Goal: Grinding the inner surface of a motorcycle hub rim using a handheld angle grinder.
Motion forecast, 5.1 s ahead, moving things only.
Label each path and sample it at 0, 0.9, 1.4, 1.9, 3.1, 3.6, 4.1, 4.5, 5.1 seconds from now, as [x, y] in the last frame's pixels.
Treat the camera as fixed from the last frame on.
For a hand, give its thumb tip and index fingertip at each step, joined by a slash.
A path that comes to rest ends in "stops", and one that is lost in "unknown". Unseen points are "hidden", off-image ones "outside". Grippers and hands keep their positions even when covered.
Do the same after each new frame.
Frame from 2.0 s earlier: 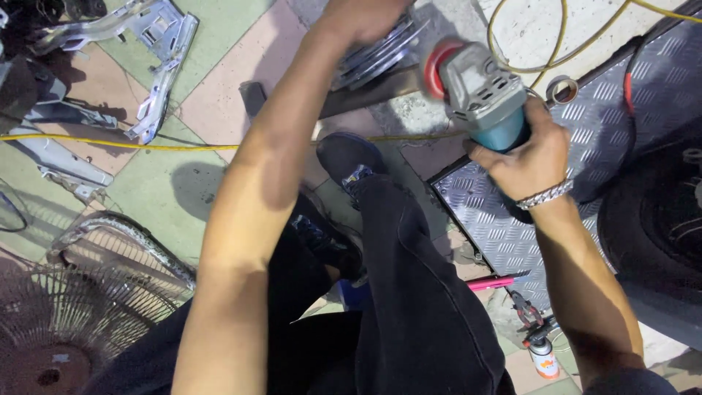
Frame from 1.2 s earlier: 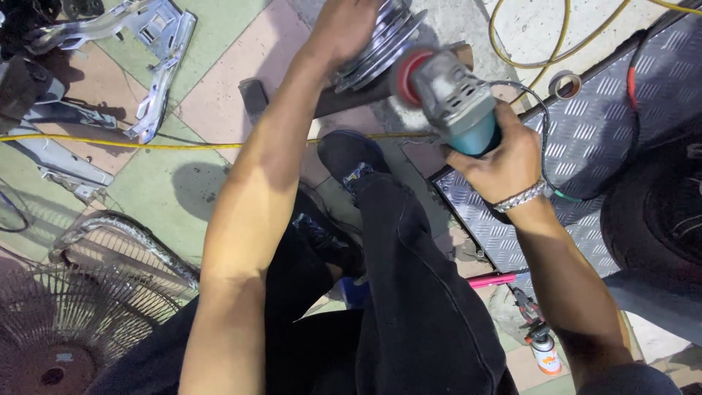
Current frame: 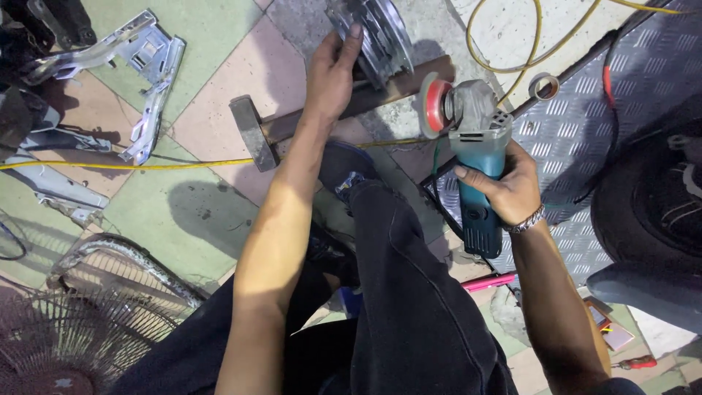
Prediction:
teal angle grinder with red wire brush: [478, 148] [476, 154] [472, 146] [438, 135] [454, 125] [456, 130] [429, 143] [440, 139] [444, 115]
silver motorcycle hub rim: [373, 37] [372, 47] [366, 47] stops
left hand: [357, 33]/[363, 28] [354, 45]/[358, 29] [363, 99]/[355, 69] [352, 74]/[355, 57] [349, 68]/[354, 53] [360, 67]/[358, 42] [356, 52]/[366, 58] [346, 54]/[358, 42] [347, 55]/[358, 44]
right hand: [462, 175]/[481, 143] [455, 181]/[481, 141] [451, 177]/[483, 135] [433, 169]/[464, 130] [445, 161]/[478, 121] [444, 168]/[478, 128] [425, 172]/[457, 132] [438, 170]/[469, 131] [437, 148]/[471, 110]

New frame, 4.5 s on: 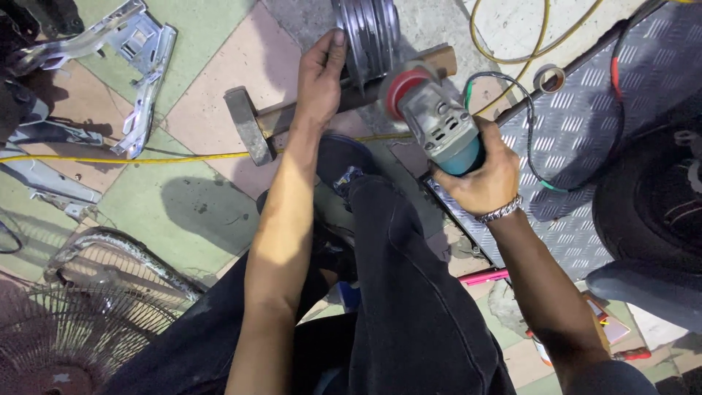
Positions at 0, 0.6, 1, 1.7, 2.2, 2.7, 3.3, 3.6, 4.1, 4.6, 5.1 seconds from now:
teal angle grinder with red wire brush: [442, 129] [446, 104] [442, 98] [451, 141] [445, 134] [445, 116] [447, 105] [466, 70] [453, 110] [485, 89] [453, 130]
left hand: [343, 41]/[355, 29] [344, 43]/[356, 30] [345, 41]/[358, 31] [351, 24]/[348, 4] [356, 52]/[362, 37] [340, 53]/[354, 39] [347, 55]/[359, 44] [348, 58]/[361, 44] [345, 48]/[352, 34] [348, 22]/[355, 21] [351, 46]/[360, 39]
right hand: [440, 162]/[472, 121] [439, 140]/[474, 99] [438, 141]/[473, 89] [445, 181]/[477, 141] [444, 177]/[467, 136] [442, 156]/[471, 107] [445, 148]/[476, 101] [456, 120]/[491, 76] [445, 155]/[472, 108] [466, 138]/[498, 91] [443, 174]/[470, 130]

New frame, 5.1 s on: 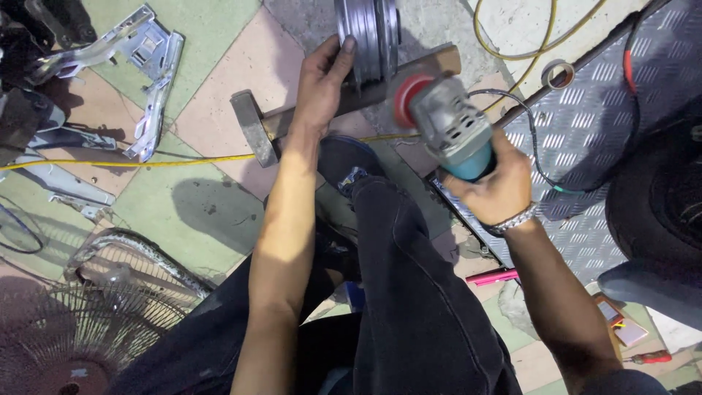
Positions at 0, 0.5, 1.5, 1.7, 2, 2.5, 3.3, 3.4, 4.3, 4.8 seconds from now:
teal angle grinder with red wire brush: [455, 129] [449, 108] [448, 128] [444, 119] [435, 97] [445, 63] [443, 125] [439, 129] [434, 111] [438, 97]
left hand: [351, 48]/[360, 41] [349, 43]/[361, 32] [345, 55]/[346, 40] [348, 56]/[360, 48] [351, 61]/[368, 54] [353, 61]/[369, 57] [354, 57]/[358, 39] [355, 57]/[359, 39] [349, 59]/[362, 53] [350, 60]/[362, 55]
right hand: [446, 174]/[474, 130] [444, 153]/[473, 105] [446, 172]/[473, 126] [447, 167]/[472, 125] [437, 144]/[464, 99] [440, 116]/[474, 70] [439, 172]/[467, 131] [439, 173]/[465, 126] [432, 158]/[463, 108] [428, 142]/[463, 99]

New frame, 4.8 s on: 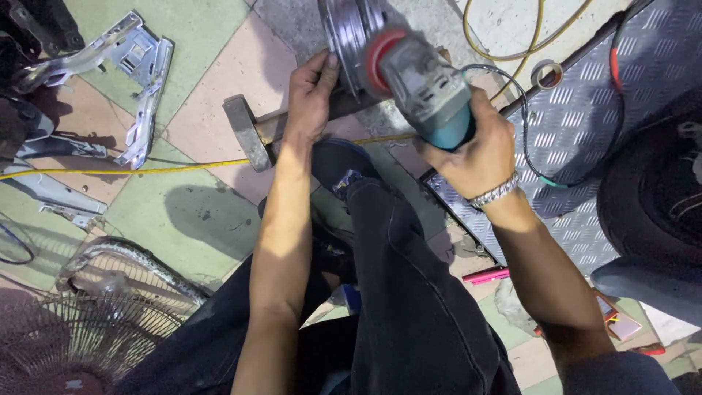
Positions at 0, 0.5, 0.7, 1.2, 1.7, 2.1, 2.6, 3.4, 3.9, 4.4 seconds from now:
teal angle grinder with red wire brush: [428, 93] [426, 88] [445, 103] [434, 131] [423, 109] [437, 100] [461, 145] [468, 164] [464, 148] [466, 154]
silver motorcycle hub rim: [350, 41] [352, 39] [361, 49] [354, 43] [352, 40] [355, 47] [353, 49] [356, 34] [341, 23] [353, 48]
left hand: [339, 60]/[352, 54] [331, 50]/[345, 37] [351, 49]/[354, 34] [332, 56]/[345, 45] [334, 59]/[347, 50] [336, 59]/[349, 51] [312, 8]/[322, 23] [320, 11]/[320, 19] [330, 20]/[324, 5] [316, 24]/[328, 35]
right hand: [420, 138]/[452, 95] [421, 137]/[452, 92] [435, 149]/[468, 106] [434, 171]/[459, 125] [426, 156]/[454, 104] [429, 149]/[460, 100] [442, 173]/[459, 133] [469, 176]/[464, 164] [453, 171]/[454, 144] [455, 181]/[456, 150]

